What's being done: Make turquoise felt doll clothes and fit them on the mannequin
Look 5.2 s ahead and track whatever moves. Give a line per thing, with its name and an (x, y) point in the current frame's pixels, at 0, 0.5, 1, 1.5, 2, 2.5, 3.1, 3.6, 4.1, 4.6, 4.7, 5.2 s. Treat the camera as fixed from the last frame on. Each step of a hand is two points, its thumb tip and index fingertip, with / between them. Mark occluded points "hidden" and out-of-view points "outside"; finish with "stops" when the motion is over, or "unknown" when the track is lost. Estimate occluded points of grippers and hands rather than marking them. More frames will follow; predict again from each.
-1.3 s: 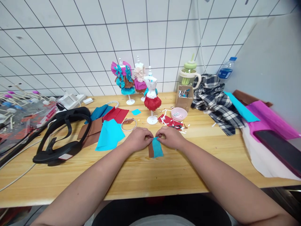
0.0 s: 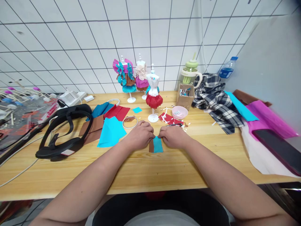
thin white tape roll: (130, 122) (130, 122) (140, 119) (151, 122) (150, 124) (150, 127) (133, 119) (131, 121) stops
left hand: (152, 138)/(155, 140) (144, 127)/(146, 124) (140, 126)/(141, 126) (157, 134)/(157, 135) (157, 133)/(157, 134) (154, 132)/(153, 136) (136, 120)/(136, 120) (157, 132)/(157, 134) (157, 127)/(157, 129) (159, 130)/(160, 128) (159, 130)/(159, 130) (153, 128)/(155, 129)
right hand: (164, 137)/(160, 139) (165, 132)/(159, 129) (164, 127)/(161, 122) (158, 130)/(158, 125) (158, 130)/(159, 124) (159, 129)/(158, 131) (162, 128)/(161, 129) (159, 131)/(159, 132) (162, 127)/(160, 124) (161, 127)/(160, 128) (161, 128)/(159, 129) (158, 130)/(154, 128)

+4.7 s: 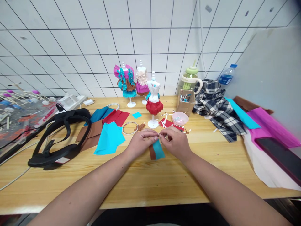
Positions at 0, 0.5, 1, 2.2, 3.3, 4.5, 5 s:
left hand: (159, 138)/(160, 137) (154, 135)/(156, 137) (155, 137)/(155, 140) (155, 137)/(157, 138) (155, 142)/(154, 138) (156, 138)/(155, 138) (157, 138)/(155, 138)
right hand: (161, 135)/(160, 136) (158, 137)/(154, 135) (159, 137)/(157, 138) (161, 135)/(159, 132) (160, 139)/(159, 122) (159, 138)/(157, 138) (159, 138)/(158, 137)

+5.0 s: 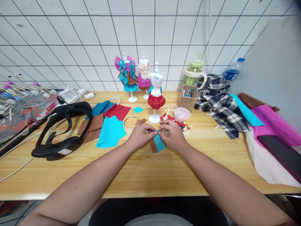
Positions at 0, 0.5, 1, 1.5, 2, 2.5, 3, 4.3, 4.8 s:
turquoise and brown fabric piece: (158, 143) (156, 141) (157, 140) (157, 139) (159, 137) (156, 139) (163, 120) (157, 132) (157, 133)
left hand: (158, 133)/(156, 133) (158, 132)/(156, 133) (159, 133)/(156, 131) (158, 134)/(156, 129) (153, 130)/(156, 127) (157, 133)/(156, 134) (152, 125)/(151, 118) (154, 137)/(155, 139) (156, 137)/(153, 136)
right hand: (160, 132)/(159, 132) (160, 131)/(157, 129) (159, 132)/(160, 131) (160, 133)/(160, 130) (164, 129)/(161, 130) (160, 133)/(157, 127) (167, 124)/(166, 124) (160, 137)/(158, 137) (162, 137)/(160, 137)

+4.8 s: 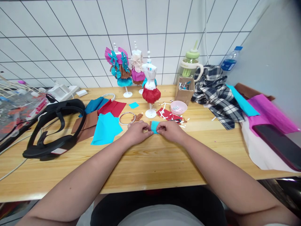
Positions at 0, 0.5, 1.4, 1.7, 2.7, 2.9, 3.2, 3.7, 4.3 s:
turquoise and brown fabric piece: (154, 127) (154, 127) (154, 127) (155, 127) (154, 140) stops
left hand: (153, 132)/(150, 131) (151, 131)/(148, 132) (152, 131)/(151, 124) (154, 132)/(154, 134) (151, 133)/(152, 135) (152, 133)/(152, 133) (151, 132)/(151, 134) (151, 132)/(151, 133) (149, 133)/(150, 136)

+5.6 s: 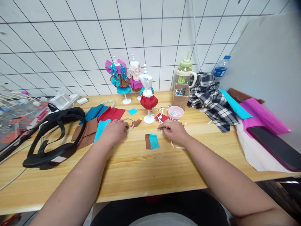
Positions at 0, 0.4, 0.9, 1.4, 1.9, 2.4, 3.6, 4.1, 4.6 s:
thin white tape roll: (127, 124) (138, 118) (146, 124) (146, 125) (147, 127) (133, 121) (128, 122) stops
left hand: (125, 130)/(127, 129) (139, 125)/(139, 124) (150, 133)/(153, 129) (150, 134)/(152, 131) (149, 132)/(150, 132) (138, 124)/(139, 125) (153, 133)/(154, 135) (153, 132)/(157, 132) (152, 130)/(152, 133)
right hand: (165, 129)/(158, 129) (158, 129)/(156, 120) (154, 130)/(154, 126) (155, 130)/(155, 124) (154, 130)/(154, 131) (159, 127)/(158, 129) (159, 128)/(156, 125) (156, 130)/(154, 130) (153, 131)/(151, 131)

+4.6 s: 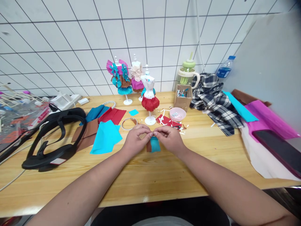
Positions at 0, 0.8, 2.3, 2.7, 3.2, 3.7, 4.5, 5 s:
left hand: (153, 133)/(153, 136) (151, 134)/(153, 136) (151, 135)/(155, 134) (151, 135)/(154, 134) (151, 136)/(153, 135) (152, 137)/(153, 136) (153, 138)/(153, 134) (153, 139)/(153, 139)
right hand: (155, 133)/(152, 133) (154, 135)/(151, 133) (168, 123)/(166, 121) (165, 124)/(161, 121) (155, 133)/(153, 132) (155, 134)/(155, 134) (158, 139)/(156, 119) (158, 138)/(155, 118)

